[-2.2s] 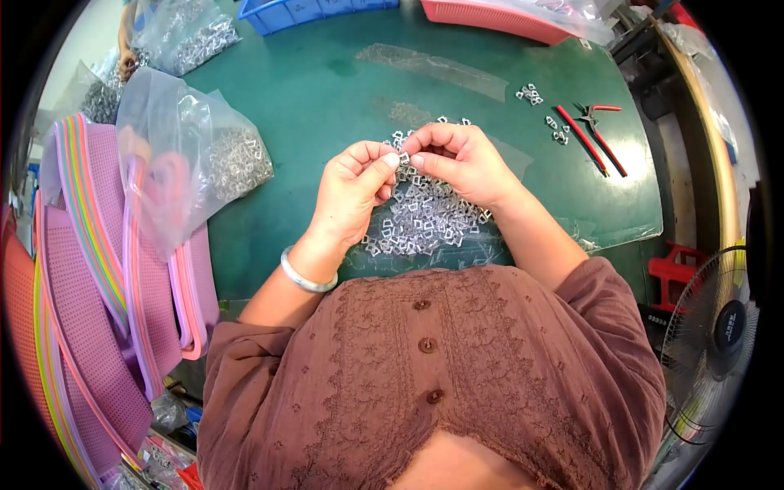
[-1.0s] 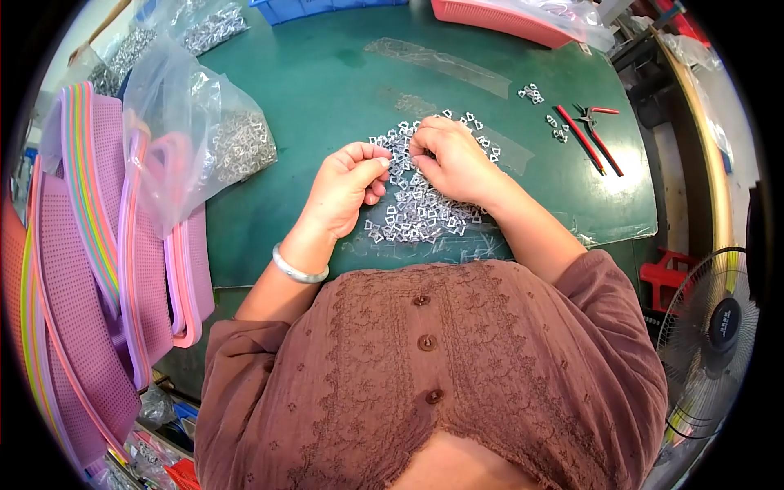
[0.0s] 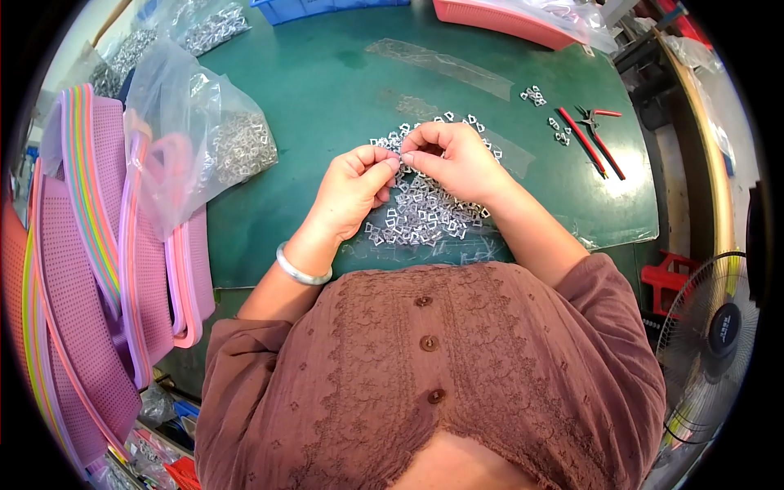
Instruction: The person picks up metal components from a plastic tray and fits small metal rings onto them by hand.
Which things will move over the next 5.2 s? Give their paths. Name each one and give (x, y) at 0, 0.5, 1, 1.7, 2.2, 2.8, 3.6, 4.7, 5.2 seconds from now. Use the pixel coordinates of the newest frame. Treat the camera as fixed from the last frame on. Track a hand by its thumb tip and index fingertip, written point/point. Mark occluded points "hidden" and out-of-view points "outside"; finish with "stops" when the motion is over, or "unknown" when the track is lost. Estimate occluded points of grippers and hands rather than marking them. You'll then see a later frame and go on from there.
small silver metal clasps with rings: (399, 159) (387, 153) (383, 162) (395, 158) (400, 157) (397, 156) (400, 161) (388, 166) (393, 165)
left hand: (397, 159)/(399, 163) (385, 148)/(392, 154) (384, 160)/(386, 164) (390, 159)/(393, 168) (392, 158)/(396, 162) (391, 157)/(397, 163) (385, 155)/(396, 159) (383, 162)/(389, 165) (385, 162)/(390, 166)
right hand: (407, 157)/(408, 156) (416, 147)/(409, 145) (414, 172)/(410, 167) (414, 147)/(408, 149) (412, 151)/(409, 156) (413, 152)/(409, 150) (412, 154)/(407, 155) (418, 158)/(415, 152) (409, 165)/(410, 158)

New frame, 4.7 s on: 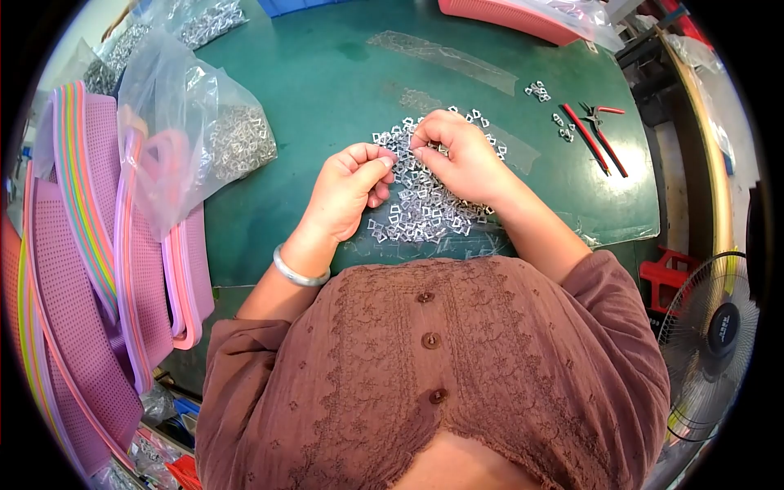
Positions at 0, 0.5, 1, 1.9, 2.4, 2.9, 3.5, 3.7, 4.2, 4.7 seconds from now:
small silver metal clasps with rings: (392, 162) (398, 161) (398, 158) (403, 158) (406, 159) (390, 156) (374, 176) (410, 164) stops
left hand: (388, 157)/(394, 160) (390, 158)/(394, 161) (393, 159)/(395, 161) (393, 153)/(401, 166) (401, 160)/(400, 159) (385, 157)/(386, 153) (379, 156)/(383, 156) (404, 166)/(407, 165) stops
right hand: (423, 153)/(420, 148) (414, 160)/(415, 153) (416, 153)/(414, 148) (413, 157)/(410, 158) (418, 158)/(409, 153) (431, 145)/(426, 139) (434, 164)/(436, 160) (423, 158)/(424, 158) (421, 155)/(415, 154) (422, 157)/(419, 160)

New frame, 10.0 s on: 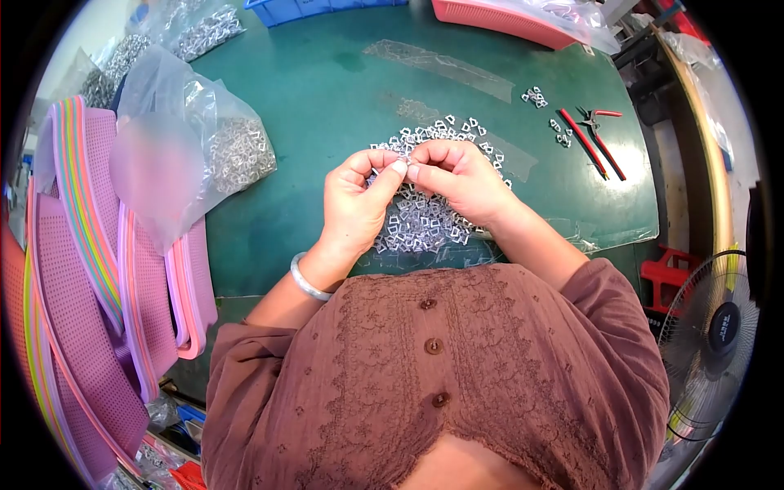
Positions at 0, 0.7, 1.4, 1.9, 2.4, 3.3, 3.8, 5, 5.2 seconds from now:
small silver metal clasps with rings: (407, 165) (409, 168) (412, 176) (417, 181) (421, 180) (411, 176) hidden hidden hidden
left hand: (400, 166)/(401, 161) (406, 174)/(403, 173) (406, 182)/(402, 185) (410, 182)/(406, 184) (414, 184)/(415, 189) (410, 179)/(409, 185) (365, 143)/(374, 139) (180, 125)/(188, 109) (183, 131)/(193, 114)
right hand: (411, 170)/(409, 176) (419, 166)/(413, 165) (420, 174)/(417, 176) (427, 172)/(425, 175) (428, 174)/(426, 178) (419, 176)/(420, 180) outside (395, 158)/(387, 153) (400, 169)/(395, 161)

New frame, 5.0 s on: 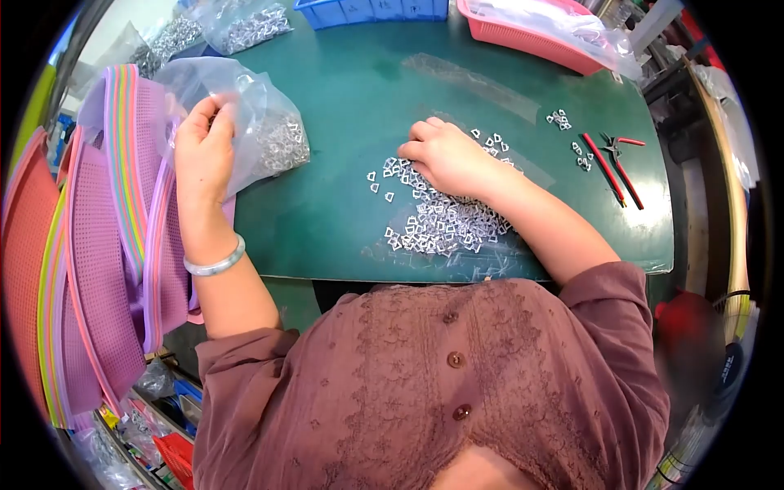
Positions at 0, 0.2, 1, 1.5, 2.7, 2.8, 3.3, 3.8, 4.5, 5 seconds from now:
small silver metal clasp: hidden hidden (382, 166) (401, 173) (411, 174) (411, 174) (411, 175) (412, 179) (413, 180) (411, 172)
small silver D-ring: hidden hidden (401, 164) (409, 172) (416, 174) (416, 175) (416, 178) (418, 180) (418, 182) (417, 176)
left hand: (227, 105)/(236, 93) (230, 111)/(240, 97) (376, 178)/(377, 168) (399, 174)/(406, 180) (407, 177)/(411, 181) (407, 176)/(411, 179) (403, 173)/(407, 178) (408, 178)/(410, 180) (407, 180)/(409, 179) (403, 173)/(408, 169)
right hand: (419, 162)/(412, 158) (423, 173)/(419, 165) (407, 165)/(409, 163) (418, 173)/(415, 180) (421, 177)/(421, 181) stops

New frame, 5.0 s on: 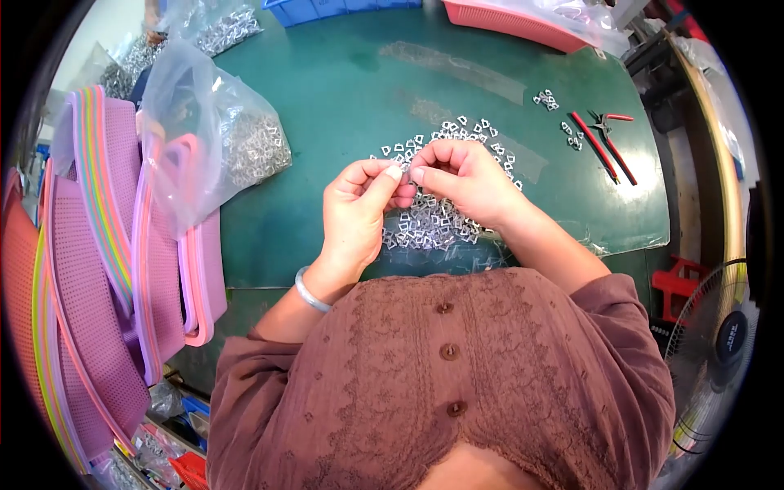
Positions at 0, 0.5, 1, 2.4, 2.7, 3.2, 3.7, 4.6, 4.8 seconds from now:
small silver metal clasp: (401, 168) (408, 179) (409, 187) (410, 188) (412, 187) (414, 188) (417, 190) stops
small silver D-ring: (408, 171) (412, 174) (414, 185) (415, 184) (417, 184) (419, 185) (422, 185) stops
left hand: (392, 169)/(398, 165) (402, 184)/(401, 172) (406, 192)/(404, 180) (405, 190)/(408, 192) (407, 190)/(410, 192) (411, 192)/(413, 192) (413, 193)/(415, 193) (421, 189)/(425, 192) (422, 192)/(426, 195)
right hand: (417, 174)/(413, 175) (424, 181)/(417, 184) (421, 189)/(417, 189) (423, 185)/(420, 168) (425, 184)/(422, 167) (429, 185)/(423, 166) (431, 187)/(423, 164) stops

